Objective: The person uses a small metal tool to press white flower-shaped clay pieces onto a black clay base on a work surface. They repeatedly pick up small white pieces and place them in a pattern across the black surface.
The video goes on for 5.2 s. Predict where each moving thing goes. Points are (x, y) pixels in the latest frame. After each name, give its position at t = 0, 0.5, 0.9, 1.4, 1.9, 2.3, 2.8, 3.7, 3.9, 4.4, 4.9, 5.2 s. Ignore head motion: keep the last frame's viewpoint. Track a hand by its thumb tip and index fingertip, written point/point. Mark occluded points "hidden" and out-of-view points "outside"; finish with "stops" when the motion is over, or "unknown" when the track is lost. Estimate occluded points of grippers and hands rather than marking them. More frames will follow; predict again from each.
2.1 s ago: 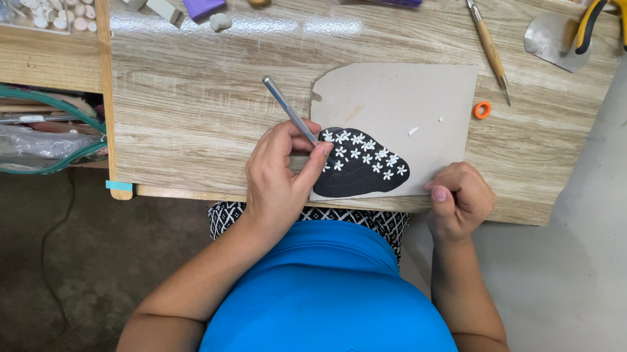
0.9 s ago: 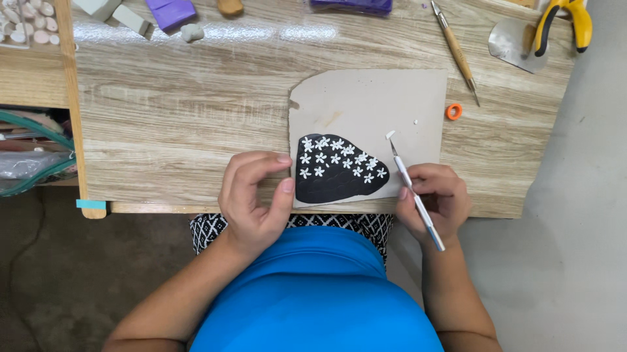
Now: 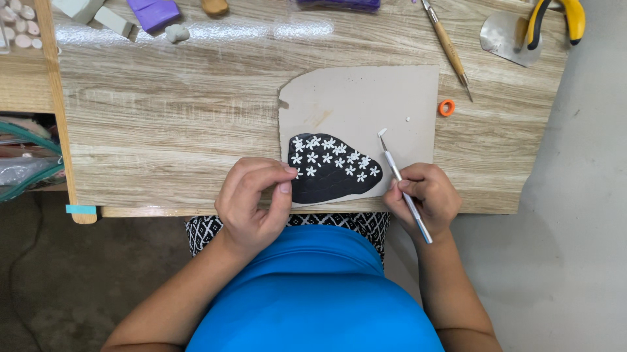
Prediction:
silver craft knife: (406, 194) (403, 194) (401, 195) (402, 216) (348, 228) (347, 226) (347, 227) (407, 198) (403, 196) (402, 195) stops
right hand: (393, 177)/(401, 188) (393, 179)/(400, 189) (392, 178)/(398, 189) (387, 200)/(402, 194) (336, 208)/(343, 219) (338, 206)/(345, 216) (336, 208)/(343, 221) (387, 172)/(400, 182) (391, 171)/(400, 186) (389, 169)/(396, 183) stops

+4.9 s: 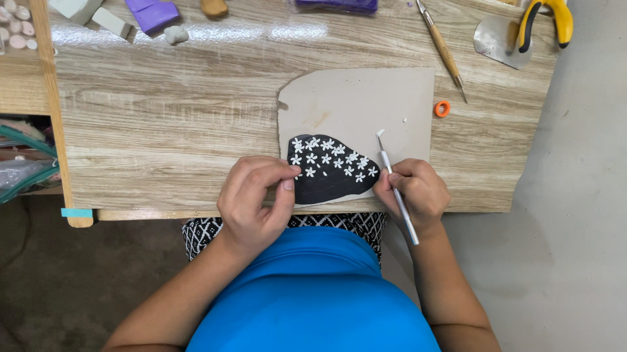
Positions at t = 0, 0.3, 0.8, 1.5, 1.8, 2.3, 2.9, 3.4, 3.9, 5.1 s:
silver craft knife: (397, 194) (395, 193) (392, 197) (386, 187) (387, 187) (385, 186) (421, 181) (401, 193) (398, 193) (411, 196)
right hand: (385, 169)/(390, 182) (385, 169)/(391, 181) (378, 196)/(378, 191) (377, 193)/(385, 188) (374, 193)/(385, 188) (374, 192)/(384, 190) (395, 167)/(413, 162) (386, 169)/(396, 183) (388, 169)/(394, 184) (388, 176)/(399, 182)

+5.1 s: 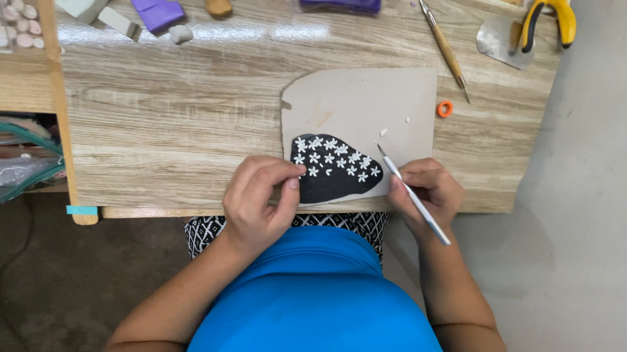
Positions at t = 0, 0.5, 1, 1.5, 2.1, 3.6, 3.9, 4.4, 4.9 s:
silver craft knife: (414, 198) (396, 120) (386, 125) (380, 125) (379, 125) (400, 194) (397, 195) (400, 196) (336, 244)
left hand: (290, 175)/(303, 171) (287, 175)/(298, 171) (287, 172)/(298, 169) (288, 173)/(299, 169) (288, 173)/(299, 170) (291, 174)/(303, 170) (292, 173)/(304, 169) (294, 175)/(304, 171) (323, 223)/(326, 223)
right hand: (391, 178)/(402, 183) (372, 137)/(361, 132) (362, 143)/(367, 130) (359, 145)/(365, 135) (356, 144)/(361, 135) (390, 173)/(398, 186) (388, 172)/(394, 186) (389, 171)/(393, 184) (324, 224)/(333, 239)

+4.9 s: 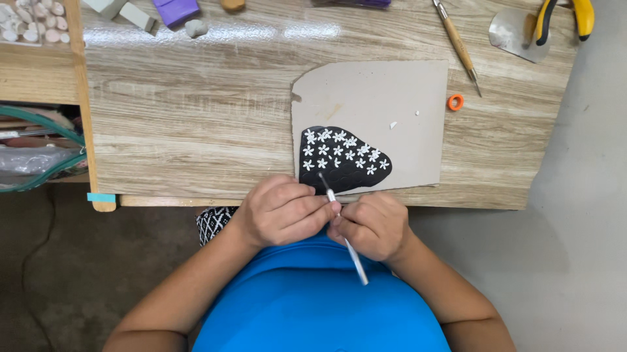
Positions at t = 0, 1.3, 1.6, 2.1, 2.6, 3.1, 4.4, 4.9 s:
silver craft knife: (344, 233) (294, 213) (294, 212) (294, 211) (295, 222) (327, 220) (418, 185) (411, 186)
left hand: (330, 211)/(334, 212) (321, 186)/(317, 194) (321, 186)/(316, 193) (323, 187)/(315, 192) (322, 201)/(321, 202) (349, 200)/(346, 200) (296, 167)/(306, 159) (299, 165)/(307, 161)
right hand: (332, 214)/(341, 228) (346, 221)/(348, 210) (345, 221)/(346, 211) (344, 220)/(345, 210) (342, 230)/(341, 221) (327, 237)/(312, 244) (400, 172)/(417, 178) (404, 170)/(411, 183)

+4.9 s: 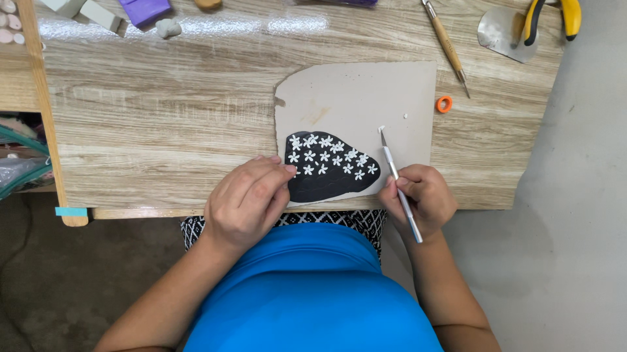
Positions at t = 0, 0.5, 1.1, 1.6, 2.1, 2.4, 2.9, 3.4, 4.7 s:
silver craft knife: (401, 191) (398, 190) (395, 190) (349, 240) (263, 182) (264, 139) (275, 137) stops
left hand: (284, 173)/(292, 170) (285, 174)/(293, 171) (286, 176)/(293, 172) (338, 214)/(340, 210) (312, 188)/(306, 173) (309, 163)/(290, 135) (312, 154)/(300, 146) (313, 154)/(301, 151) (311, 155)/(300, 159)
right hand: (393, 174)/(401, 187) (390, 176)/(396, 188) (389, 176)/(394, 187) (343, 230)/(349, 236) (357, 235)/(372, 220) (396, 193)/(401, 181) (392, 190)/(388, 194) stops

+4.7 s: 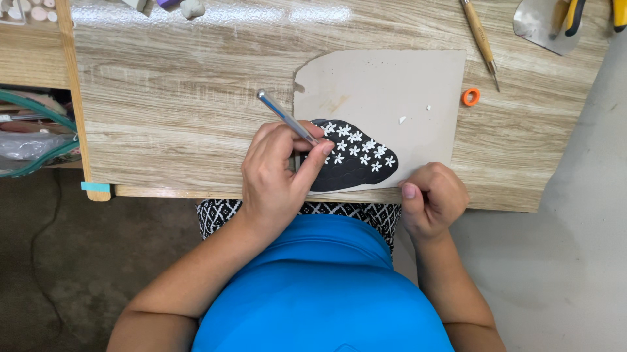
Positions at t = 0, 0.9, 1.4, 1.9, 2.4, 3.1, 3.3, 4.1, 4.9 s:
silver craft knife: (294, 124) (411, 200) (429, 186) (419, 184) (416, 183) (412, 183) (427, 192) (373, 220) (373, 220)
left hand: (328, 142)/(317, 146) (318, 184)/(321, 170) (290, 142)/(297, 131) stops
right hand: (405, 184)/(402, 190) (382, 212)/(389, 196) (409, 164)/(426, 178) (408, 163)/(416, 177) (408, 165)/(414, 179) (406, 164)/(410, 177) (404, 172)/(415, 177) (361, 200)/(366, 214) (362, 199)/(371, 217)

